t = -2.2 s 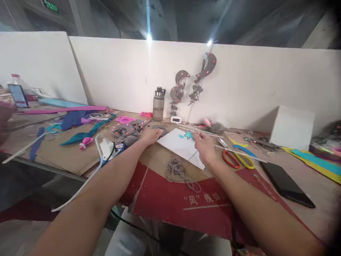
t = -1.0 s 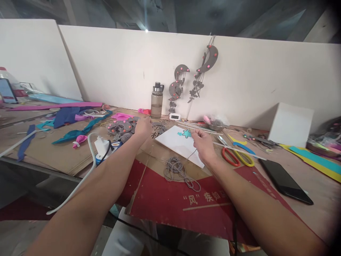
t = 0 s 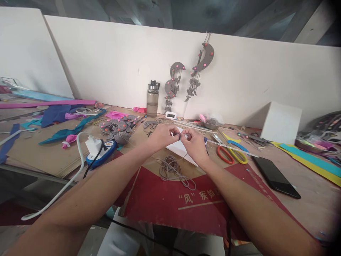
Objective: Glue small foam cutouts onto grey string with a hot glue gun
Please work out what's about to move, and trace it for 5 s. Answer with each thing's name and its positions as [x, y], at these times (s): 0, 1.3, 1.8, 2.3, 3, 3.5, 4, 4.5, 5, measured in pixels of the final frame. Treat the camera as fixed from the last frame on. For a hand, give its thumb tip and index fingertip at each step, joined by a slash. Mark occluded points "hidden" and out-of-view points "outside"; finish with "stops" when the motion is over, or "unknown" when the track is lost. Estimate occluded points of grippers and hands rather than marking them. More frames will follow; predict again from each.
teal foam flower cutout: [180, 134] [179, 136] [166, 129] [149, 118] [163, 124] [171, 127] [174, 124] [159, 114] [165, 118]
blue hot glue gun: [205, 140] [205, 140] [205, 140] [205, 140] [205, 140] [205, 140] [205, 140] [205, 140] [197, 138]
left hand: [177, 136]/[179, 136] [176, 137]/[178, 139] [164, 128]/[165, 129] [149, 117]/[147, 118] [163, 124]/[161, 125] [169, 127]/[168, 128] [171, 126]/[172, 126] [158, 114]/[156, 117] [164, 119]/[162, 120]
right hand: [182, 135]/[181, 136] [182, 136]/[180, 137] [177, 138]/[175, 141] [173, 143]/[168, 143] [168, 156]/[162, 154] [178, 142]/[176, 129] [172, 138]/[169, 138] [179, 135]/[176, 132] [196, 143]/[201, 143]

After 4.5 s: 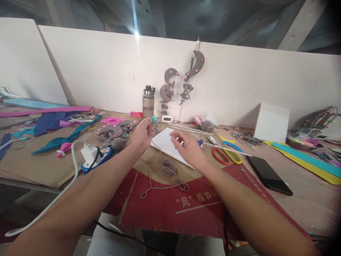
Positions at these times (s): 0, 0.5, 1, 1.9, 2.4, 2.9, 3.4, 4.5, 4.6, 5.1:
teal foam flower cutout: [155, 119] [161, 123] [160, 125] [161, 125] [162, 125] [162, 125] [161, 126] [161, 125] [161, 125] [158, 123]
blue hot glue gun: [199, 143] [193, 141] [199, 127] [178, 128] [177, 128] [177, 128] [177, 129] [176, 129] [176, 129] [183, 125]
left hand: [153, 120]/[151, 122] [160, 123]/[157, 125] [160, 125]/[157, 128] [161, 123]/[159, 126] [162, 124]/[160, 127] [161, 124]/[159, 126] [161, 124]/[159, 126] [161, 124]/[159, 126] [161, 123]/[158, 126] [157, 122]/[155, 125]
right hand: [174, 139]/[171, 136] [192, 146]/[197, 146] [197, 137]/[199, 133] [176, 137]/[176, 133] [176, 138]/[176, 132] [175, 138]/[176, 133] [175, 138]/[176, 132] [175, 138]/[175, 133] [175, 138]/[175, 132] [179, 134]/[180, 133]

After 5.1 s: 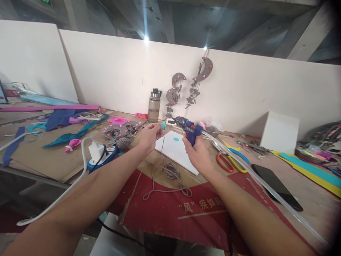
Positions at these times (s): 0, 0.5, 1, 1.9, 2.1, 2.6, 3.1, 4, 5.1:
teal foam flower cutout: [164, 125] [164, 127] [166, 128] [167, 128] stops
blue hot glue gun: [191, 129] [192, 129] [183, 133] [184, 133] [184, 133] [184, 133] [184, 134] [184, 133] [195, 144]
right hand: [185, 138]/[185, 137] [186, 137]/[187, 135] [180, 142]/[181, 136] [180, 142]/[180, 137] [180, 142]/[180, 137] [180, 142]/[181, 137] [180, 142]/[180, 137] [180, 142]/[181, 138] [195, 144]/[201, 150]

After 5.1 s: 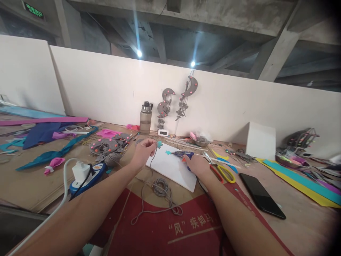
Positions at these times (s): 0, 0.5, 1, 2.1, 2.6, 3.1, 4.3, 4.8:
teal foam flower cutout: [159, 144] [166, 151] [170, 150] [170, 151] [171, 151] [171, 152] [169, 156] [171, 155]
blue hot glue gun: [185, 156] [188, 162] stops
left hand: [157, 144]/[156, 145] [164, 149]/[166, 150] [169, 152]/[167, 151] [170, 151]/[168, 153] [171, 152]/[170, 154] [170, 154]/[169, 155] [167, 156]/[167, 157] [171, 152]/[170, 155]
right hand: [185, 156]/[192, 162] [167, 155]/[171, 153] [172, 153]/[172, 154] [172, 153]/[172, 155] [172, 152]/[174, 156] [171, 153]/[174, 152] [171, 155]/[171, 156] [174, 153]/[173, 155]

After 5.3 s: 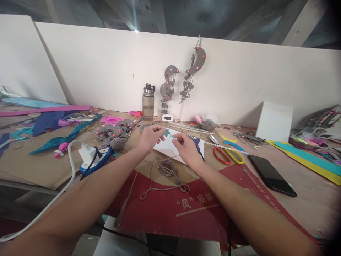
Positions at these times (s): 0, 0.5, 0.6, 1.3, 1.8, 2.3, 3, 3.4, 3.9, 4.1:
teal foam flower cutout: [167, 132] [151, 124] [153, 124] [158, 127] [158, 129] [159, 129] stops
blue hot glue gun: [197, 144] [197, 144] [196, 142] [194, 135] [189, 125] [177, 131] stops
left hand: [167, 129]/[166, 132] [151, 123]/[149, 124] [152, 123]/[151, 124] [158, 125]/[156, 129] [157, 127]/[156, 130] [159, 126]/[158, 130] stops
right hand: [173, 140]/[173, 138] [164, 154]/[163, 157] [176, 139]/[174, 143] [193, 142]/[195, 142] [183, 135]/[185, 129] [174, 140]/[175, 136] stops

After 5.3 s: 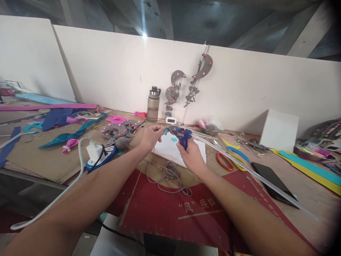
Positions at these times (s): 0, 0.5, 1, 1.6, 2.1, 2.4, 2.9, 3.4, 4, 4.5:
blue hot glue gun: [182, 135] [183, 135] [182, 135] [183, 135] [183, 135] [183, 135] [190, 129] [192, 130] [183, 134] [182, 135]
right hand: [179, 143]/[180, 141] [179, 143]/[180, 141] [178, 143]/[180, 141] [179, 143]/[180, 142] [179, 144]/[180, 142] [179, 143]/[180, 142] [185, 138]/[185, 136] [187, 137]/[188, 137] [179, 143]/[180, 139] [179, 143]/[180, 140]

